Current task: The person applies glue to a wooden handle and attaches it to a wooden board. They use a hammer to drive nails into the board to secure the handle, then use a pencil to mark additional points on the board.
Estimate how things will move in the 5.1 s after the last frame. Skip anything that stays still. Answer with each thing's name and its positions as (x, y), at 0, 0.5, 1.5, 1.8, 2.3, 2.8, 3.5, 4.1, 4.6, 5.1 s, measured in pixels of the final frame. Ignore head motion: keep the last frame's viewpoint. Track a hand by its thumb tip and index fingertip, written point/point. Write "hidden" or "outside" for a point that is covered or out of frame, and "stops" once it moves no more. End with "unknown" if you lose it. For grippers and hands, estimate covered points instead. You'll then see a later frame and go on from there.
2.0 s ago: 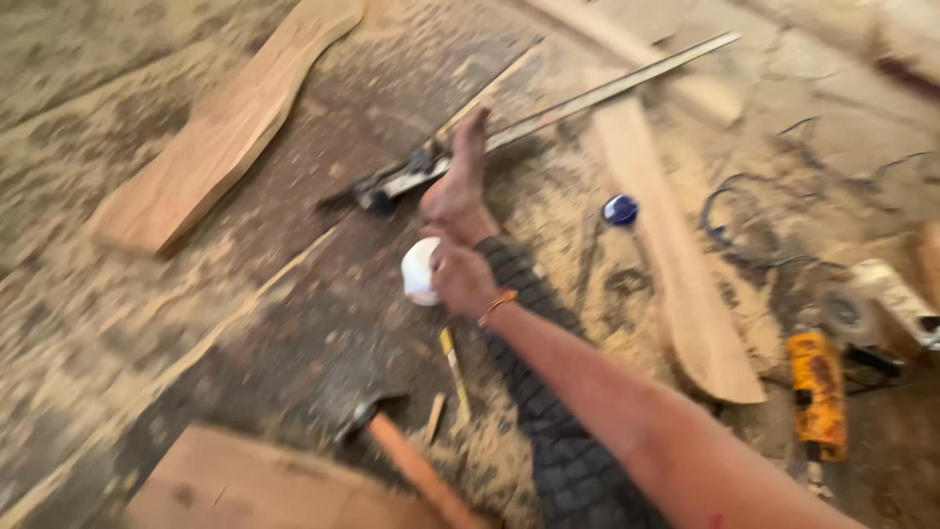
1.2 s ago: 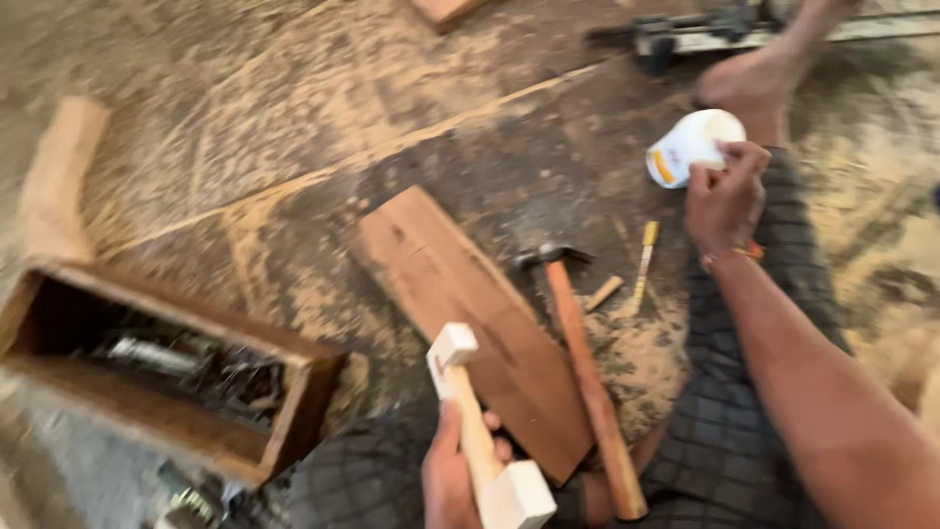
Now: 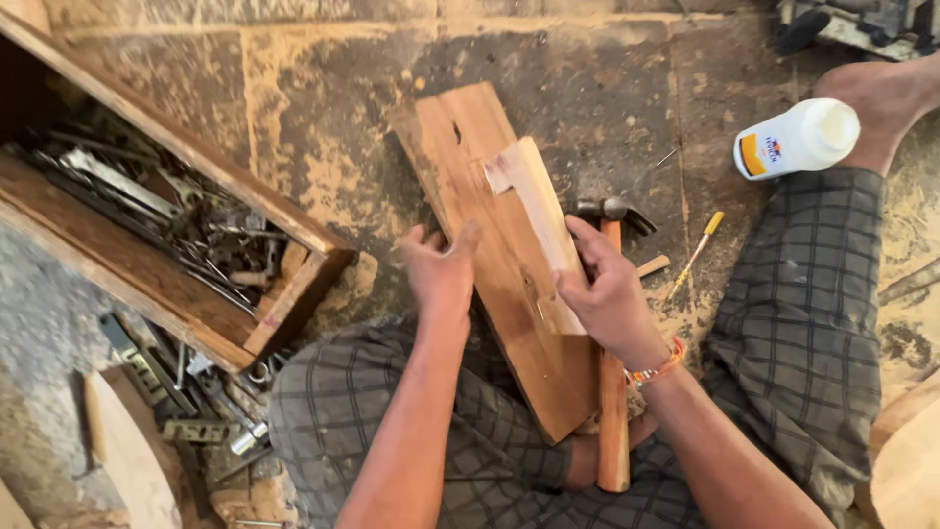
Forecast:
flat rectangular wooden board: (496, 257) (494, 257) (493, 233) (496, 222) (461, 211) (461, 191) (524, 289) (488, 351) (473, 332) (520, 303)
pale wooden handle: (546, 235) (532, 227) (536, 224) (548, 219) (507, 206) (470, 247) (544, 283) (550, 318) (537, 266) hidden
left hand: (476, 224)/(419, 223) (497, 238)/(487, 237) (491, 242)/(482, 234) (491, 236)/(487, 226) (448, 236)/(438, 220) (403, 251)/(413, 214) (430, 288)/(469, 252) (473, 297)/(540, 264) (451, 276)/(505, 257) (467, 237)/(455, 215)
right hand: (559, 275)/(569, 222) (548, 270)/(558, 218) (552, 267)/(565, 216) (568, 275)/(578, 216) (534, 275)/(549, 212) (495, 334)/(510, 273) (575, 341)/(568, 253) (587, 365)/(578, 284) (564, 295)/(559, 239) (528, 244)/(504, 242)

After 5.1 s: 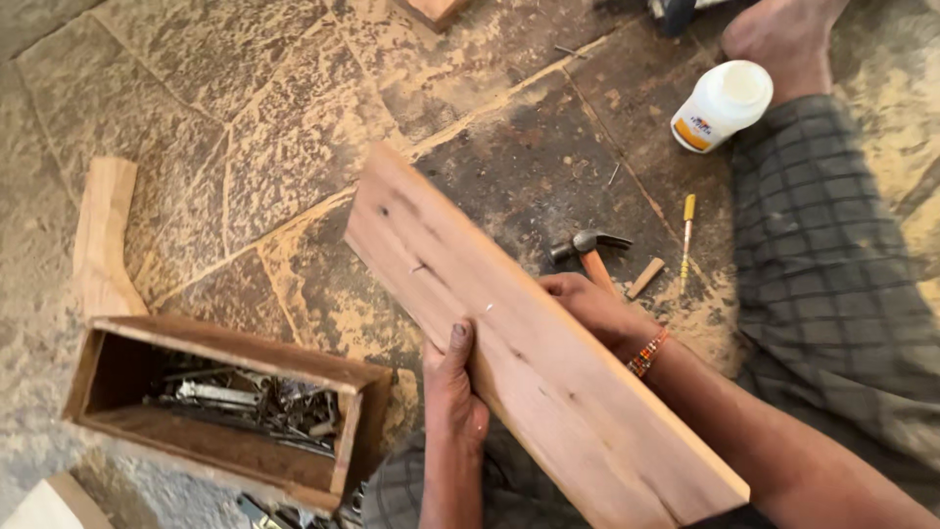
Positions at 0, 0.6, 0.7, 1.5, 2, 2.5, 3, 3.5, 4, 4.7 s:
flat rectangular wooden board: (529, 360) (504, 288) (503, 287) (514, 272) (515, 266) (516, 258) (516, 256) (521, 258) (525, 261) (427, 397)
claw hammer with wooden handle: (598, 272) (598, 272) (598, 272) (598, 272) (598, 272) (576, 241) (474, 231) (542, 202) (598, 265) (698, 392)
left hand: (463, 324)/(456, 302) (466, 273)/(452, 259) (466, 271)/(451, 258) (481, 262)/(469, 251) (491, 255)/(477, 249) (493, 247)/(478, 247) (495, 244)/(476, 245) (499, 244)/(479, 243) (497, 244)/(478, 242) (439, 349)/(478, 325)
right hand: (522, 302)/(505, 305) (526, 274)/(512, 280) (533, 253)/(510, 268) (557, 212)/(524, 242) (639, 290)/(653, 281) (665, 270)/(675, 229) (615, 259)/(607, 233) (629, 251)/(629, 207) (644, 294)/(653, 225) (683, 403)/(689, 352)

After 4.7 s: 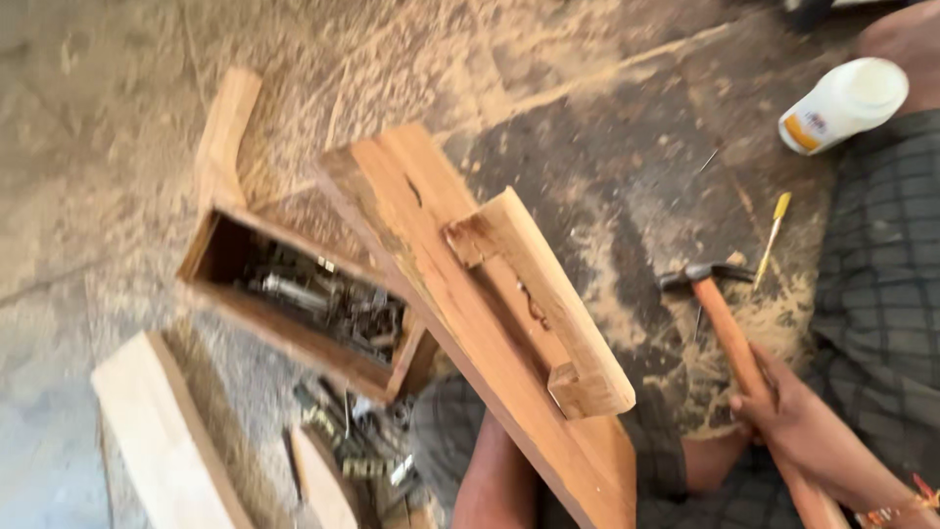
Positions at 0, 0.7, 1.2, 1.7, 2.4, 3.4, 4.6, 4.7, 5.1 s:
flat rectangular wooden board: (485, 331) (525, 348) (515, 332) (538, 326) (556, 317) (579, 337) (610, 369) (614, 374) (619, 362)
pale wooden handle: (551, 298) (553, 268) (555, 283) (589, 313) (628, 298) (713, 278) (674, 173) stops
claw hammer with wooden handle: (749, 382) (759, 402) (773, 420) (773, 420) (773, 420) (773, 420) (773, 420) (773, 420) (777, 355)
left hand: (503, 291)/(545, 276) (520, 283)/(564, 274) (526, 297)/(572, 296) (543, 293)/(592, 302) (558, 283)/(604, 287) (571, 294)/(619, 293) (585, 371)/(591, 360) (590, 375)/(593, 363) (605, 370)/(587, 360)
right hand: (727, 397)/(743, 353) (728, 393)/(759, 347) (631, 359)/(637, 282) (598, 349)/(613, 258) (664, 318)/(644, 243) (773, 284)/(708, 279) (701, 239)/(711, 221) (721, 310)/(747, 283) (751, 378)/(780, 308)

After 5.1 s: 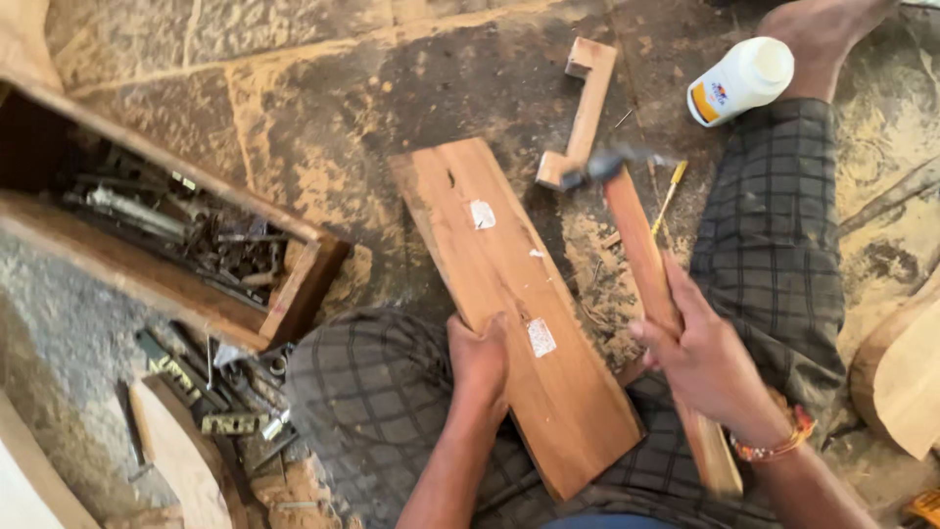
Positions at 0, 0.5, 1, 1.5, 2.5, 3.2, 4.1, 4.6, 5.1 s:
pale wooden handle: (587, 115) (587, 115) (587, 115) (587, 115) (587, 115) (587, 115) (589, 170) (547, 257) (537, 256)
claw hammer with wooden handle: (656, 301) (612, 274) (637, 251) (571, 310) (580, 310) (671, 329) (651, 316) stops
left hand: (501, 315)/(484, 306) (504, 317)/(480, 299) (503, 320)/(482, 306) (500, 323)/(483, 309) (503, 323)/(486, 308) (504, 321)/(488, 309) (510, 322)/(502, 311) stops
right hand: (631, 323)/(663, 259) (596, 326)/(630, 258) (593, 314)/(626, 248) (571, 338)/(568, 276) (573, 339)/(573, 272) (637, 309)/(653, 263) (598, 169)/(593, 163) (551, 214)/(536, 237) (536, 218)/(520, 235)

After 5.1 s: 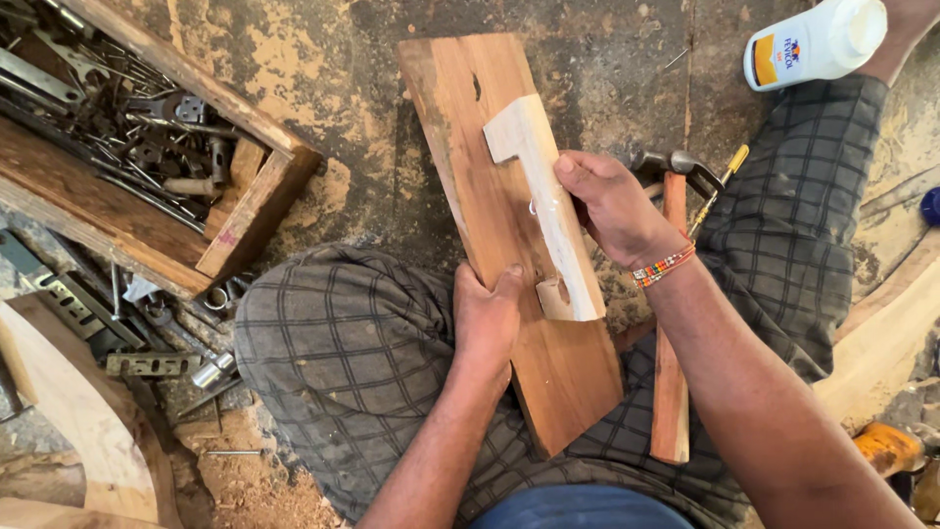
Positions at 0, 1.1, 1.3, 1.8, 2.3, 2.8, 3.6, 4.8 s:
flat rectangular wooden board: (510, 242) (513, 241) (517, 237) (514, 222) (525, 234) (541, 236) (552, 237) (491, 157)
pale wooden handle: (551, 206) (551, 208) (555, 202) (549, 231) (492, 223) (520, 207) (542, 199) (604, 149)
left hand: (516, 268)/(500, 264) (519, 264)/(507, 260) (521, 267)/(514, 253) (478, 285)/(472, 240) (490, 310)/(462, 246) (521, 300)/(489, 239) (526, 285)/(482, 234) (502, 296)/(466, 226)
right hand: (561, 161)/(534, 176) (555, 173)/(562, 133) (545, 193)/(564, 137) (538, 284)/(605, 172) (588, 256)/(585, 209) (603, 250)/(594, 204) (603, 243)/(591, 203) (592, 236)/(637, 156)

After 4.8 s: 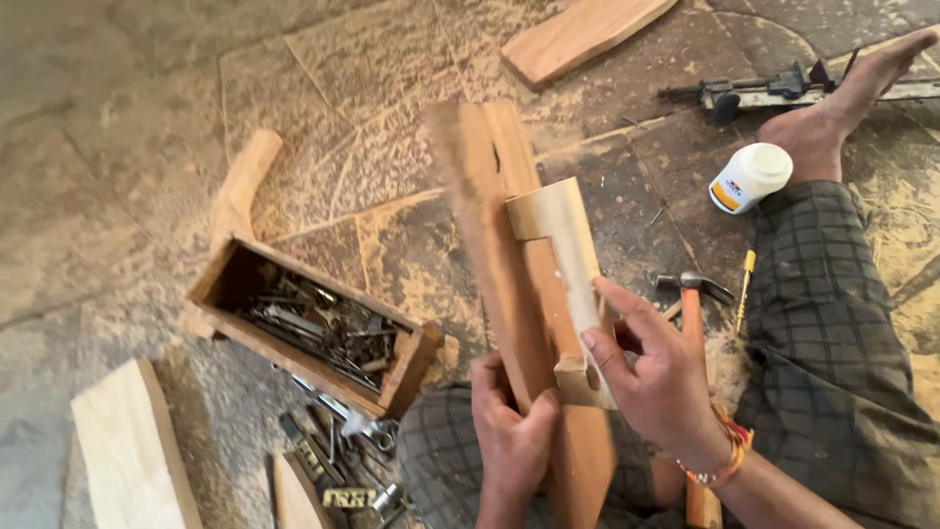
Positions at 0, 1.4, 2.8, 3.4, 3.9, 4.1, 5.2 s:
flat rectangular wooden board: (521, 309) (563, 330) (578, 278) (579, 262) (580, 267) (581, 265) (585, 273)
claw hammer with wooden handle: (695, 375) (695, 375) (680, 352) (711, 237) (644, 197) (638, 205) (621, 200)
left hand: (552, 390)/(520, 351) (526, 294)/(471, 264) (564, 259)/(513, 236) (568, 252)/(537, 250) stops
right hand: (591, 336)/(601, 285) (571, 316)/(550, 314) (701, 289)/(705, 291) (719, 311)/(740, 305) (670, 260)/(691, 248) (666, 265)/(683, 261) (666, 253)/(686, 235)

